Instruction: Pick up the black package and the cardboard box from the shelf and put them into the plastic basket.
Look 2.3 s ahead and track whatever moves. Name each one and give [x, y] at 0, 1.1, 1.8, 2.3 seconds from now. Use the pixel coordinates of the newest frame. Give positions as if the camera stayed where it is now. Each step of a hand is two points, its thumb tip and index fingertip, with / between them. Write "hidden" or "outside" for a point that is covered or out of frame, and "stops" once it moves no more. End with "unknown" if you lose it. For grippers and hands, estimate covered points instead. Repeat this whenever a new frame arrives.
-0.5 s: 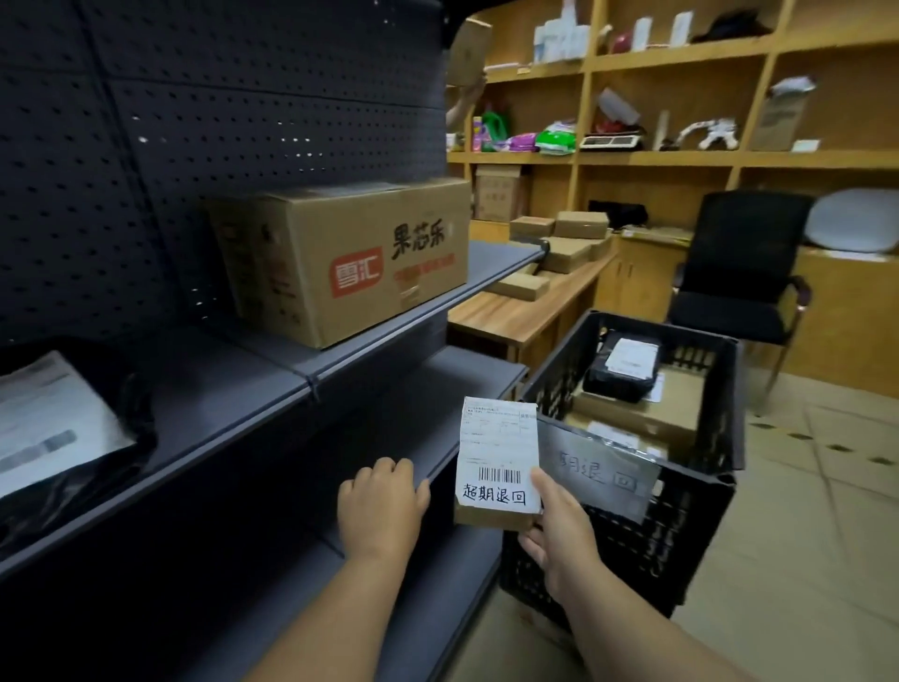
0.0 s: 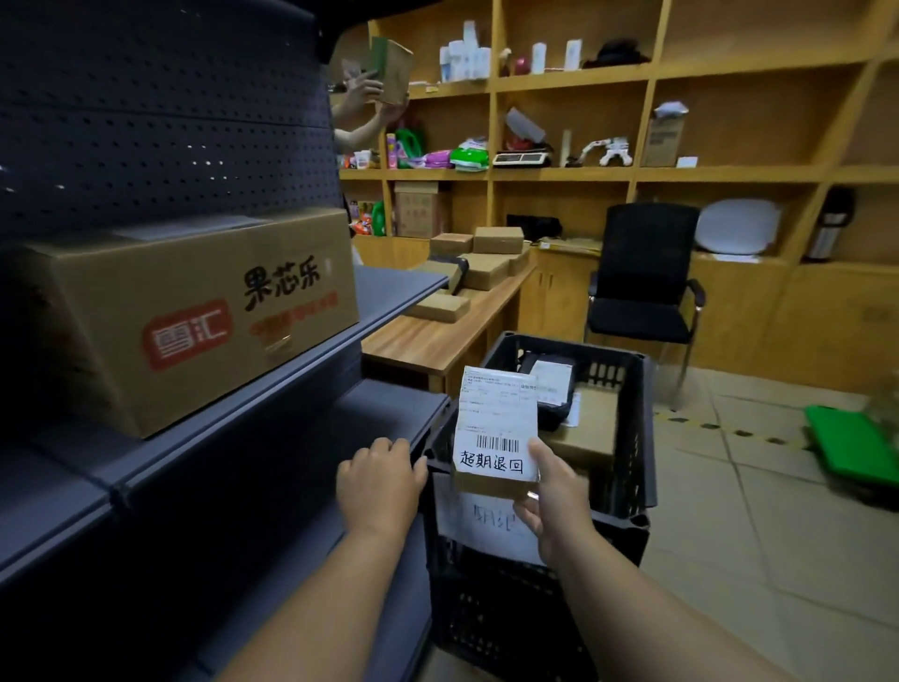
small cardboard box with white label: [496, 432] [554, 412] [531, 443] [526, 456]
left hand: [420, 451]/[402, 451] [514, 390]/[516, 409] [509, 424]/[514, 433] [504, 446]/[509, 449]
right hand: [529, 440]/[519, 446] [580, 413]/[568, 426] [549, 448]/[547, 458] [545, 471]/[539, 475]

